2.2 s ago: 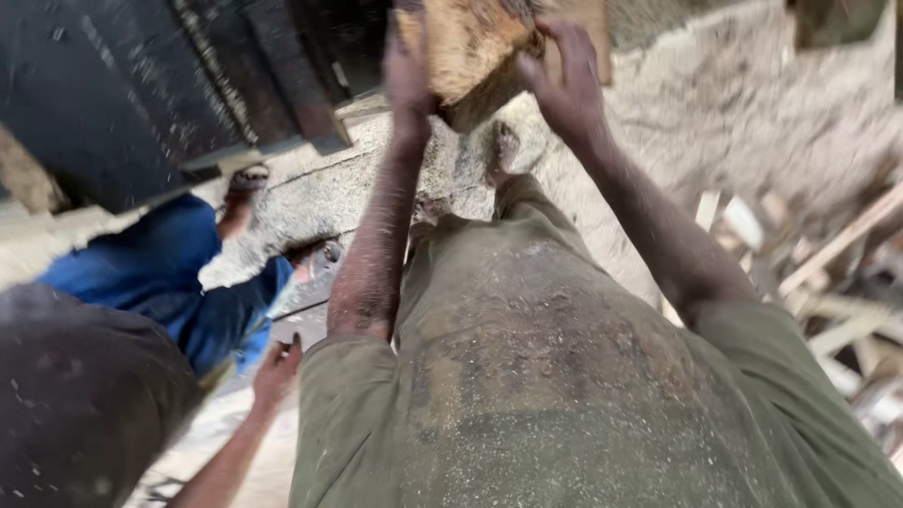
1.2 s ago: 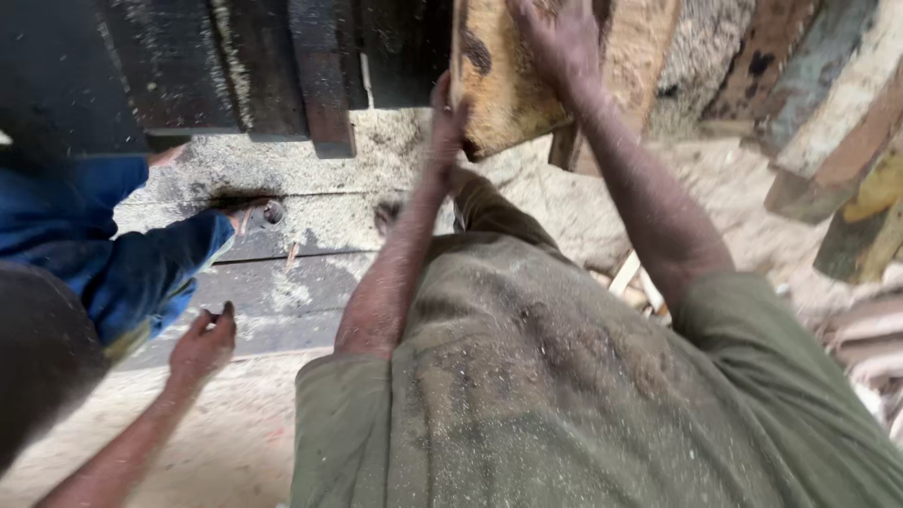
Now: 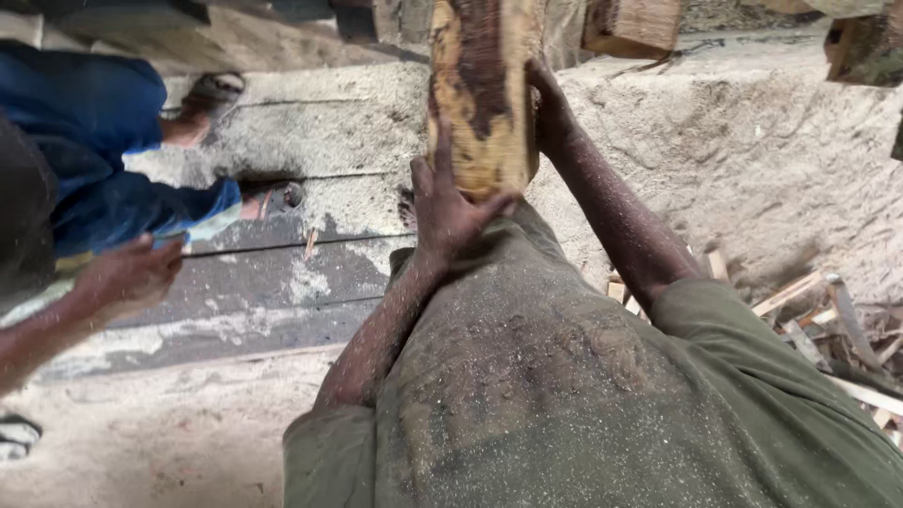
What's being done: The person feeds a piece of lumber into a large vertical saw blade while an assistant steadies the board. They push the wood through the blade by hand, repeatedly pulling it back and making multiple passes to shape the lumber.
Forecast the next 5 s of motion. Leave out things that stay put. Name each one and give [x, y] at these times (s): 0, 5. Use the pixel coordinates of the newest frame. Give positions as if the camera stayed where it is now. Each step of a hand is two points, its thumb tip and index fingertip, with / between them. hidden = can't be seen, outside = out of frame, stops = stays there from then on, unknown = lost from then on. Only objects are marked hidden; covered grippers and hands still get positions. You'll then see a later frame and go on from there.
thick yellow timber with dark patches: [484, 87] outside
left hand: [510, 200]/[434, 130] outside

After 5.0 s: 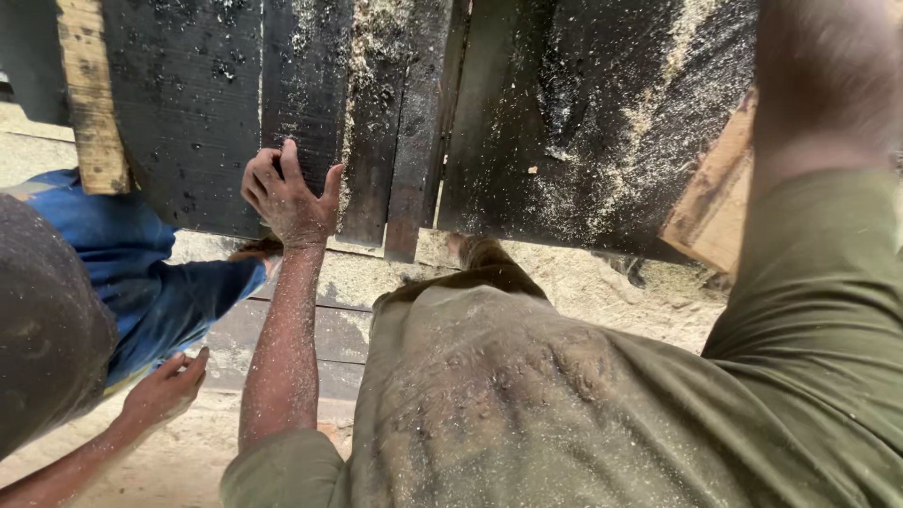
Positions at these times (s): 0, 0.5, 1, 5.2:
left hand: [338, 164]/[290, 145] [331, 166]/[285, 146] [327, 171]/[282, 145] [418, 282]/[411, 266]

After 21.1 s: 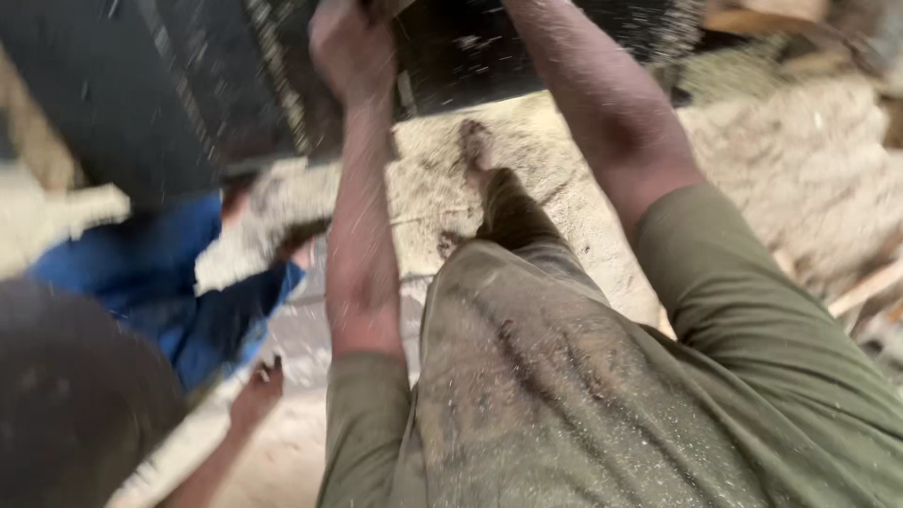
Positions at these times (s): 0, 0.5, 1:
narrow reddish-brown plank: [773, 14] [685, 66] [609, 111]

